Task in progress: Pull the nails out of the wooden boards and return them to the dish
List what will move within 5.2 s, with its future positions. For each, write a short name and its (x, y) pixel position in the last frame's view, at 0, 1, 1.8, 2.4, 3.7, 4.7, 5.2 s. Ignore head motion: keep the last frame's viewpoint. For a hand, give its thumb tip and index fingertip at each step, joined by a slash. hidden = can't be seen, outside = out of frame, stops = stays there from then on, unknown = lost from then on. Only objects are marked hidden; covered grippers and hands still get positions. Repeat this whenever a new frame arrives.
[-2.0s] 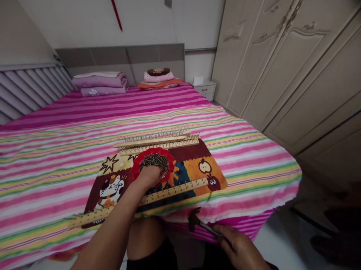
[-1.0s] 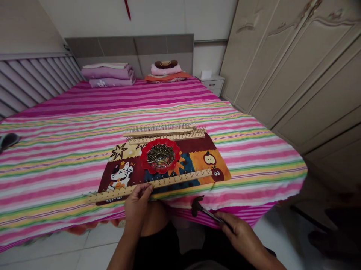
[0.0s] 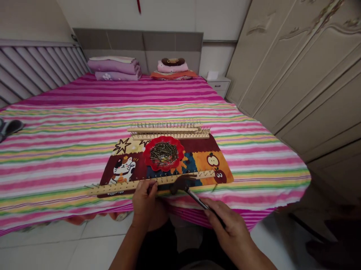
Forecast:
claw hammer with black grip: (199, 201) (211, 211) (216, 211) (215, 212) (214, 214) (213, 215) (207, 212)
small metal nail: hidden hidden hidden hidden (148, 157) (150, 180) (150, 182)
left hand: (156, 181)/(154, 183) (153, 184)/(153, 183) (165, 163)/(159, 160) (169, 164)/(163, 164) (149, 154)/(147, 153) (148, 179)/(147, 180) (148, 183)/(149, 183)
right hand: (207, 211)/(198, 199) (219, 220)/(211, 209) (222, 218)/(215, 210) (223, 219)/(215, 211) (222, 221)/(214, 212) (222, 222)/(214, 213) (215, 221)/(206, 210)

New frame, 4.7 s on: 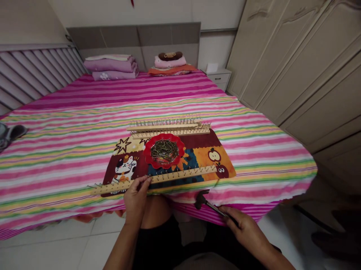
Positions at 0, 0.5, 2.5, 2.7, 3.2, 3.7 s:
claw hammer with black grip: (216, 210) (209, 208) (223, 209) (224, 209) (222, 209) (220, 210)
small metal nail: hidden hidden hidden hidden (151, 144) (136, 165)
left hand: (148, 177)/(148, 178) (149, 181)/(151, 181) (165, 153)/(161, 151) (165, 156)/(161, 156) (151, 141)/(152, 143) (135, 168)/(135, 164)
right hand: (225, 216)/(217, 208) (217, 216)/(208, 206) (230, 216)/(223, 208) stops

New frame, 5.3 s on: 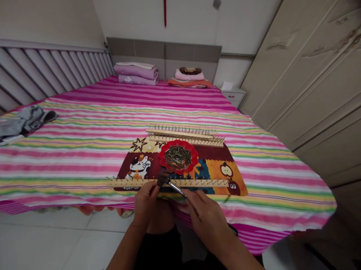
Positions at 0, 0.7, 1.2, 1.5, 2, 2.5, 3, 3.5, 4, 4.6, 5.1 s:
claw hammer with black grip: (189, 197) (223, 220) (235, 224) (235, 223) stops
left hand: (159, 183)/(157, 184) (159, 183)/(158, 184) (172, 158)/(174, 159) (178, 160)/(173, 159) (178, 159)/(175, 157) (174, 151)/(170, 152) (183, 157)/(179, 156) (178, 154)/(173, 156) (177, 160)/(173, 159) (185, 154)/(185, 153) (185, 154)/(181, 153)
right hand: (190, 200)/(181, 189) (233, 230)/(223, 217) (242, 232)/(234, 223) unknown

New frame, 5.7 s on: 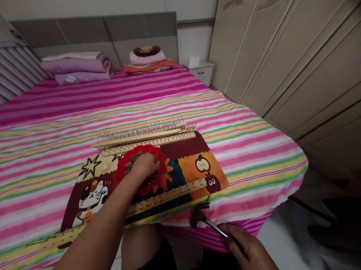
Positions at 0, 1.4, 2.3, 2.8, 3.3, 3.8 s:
claw hammer with black grip: (217, 229) (215, 231) (211, 238) (210, 238) (125, 261) (122, 255)
small metal nail: hidden hidden (85, 237) (103, 224) (103, 228) (105, 228)
left hand: (161, 162)/(155, 162) (145, 174)/(140, 176) (82, 236)/(84, 236) (101, 225)/(102, 223) (100, 229)/(104, 226) (101, 229)/(104, 226)
right hand: (226, 237)/(217, 226) (224, 240)/(216, 230) (220, 249)/(213, 234) (219, 250)/(213, 237) outside/(123, 256) (130, 267)/(116, 245)

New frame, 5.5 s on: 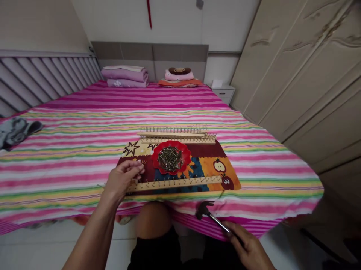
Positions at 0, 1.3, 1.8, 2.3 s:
claw hammer with black grip: (219, 224) (157, 195) (190, 213) (219, 220)
small metal nail: (142, 164) (137, 188) (138, 186) hidden
left hand: (144, 163)/(141, 164) (139, 187)/(138, 189) (136, 188)/(137, 187) (167, 167)/(170, 167)
right hand: (227, 231)/(219, 222) (162, 201)/(153, 189) (202, 221)/(189, 209) (227, 227)/(219, 219)

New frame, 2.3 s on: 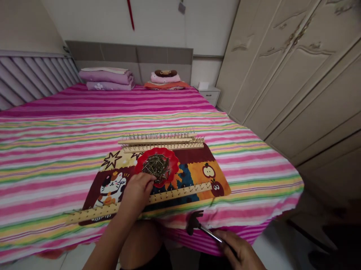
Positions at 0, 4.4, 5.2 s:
claw hammer with black grip: (212, 235) (206, 239) (204, 240)
small metal nail: hidden (118, 203) (108, 197)
left hand: (151, 181)/(155, 180) (118, 208)/(113, 201) (107, 199)/(103, 196)

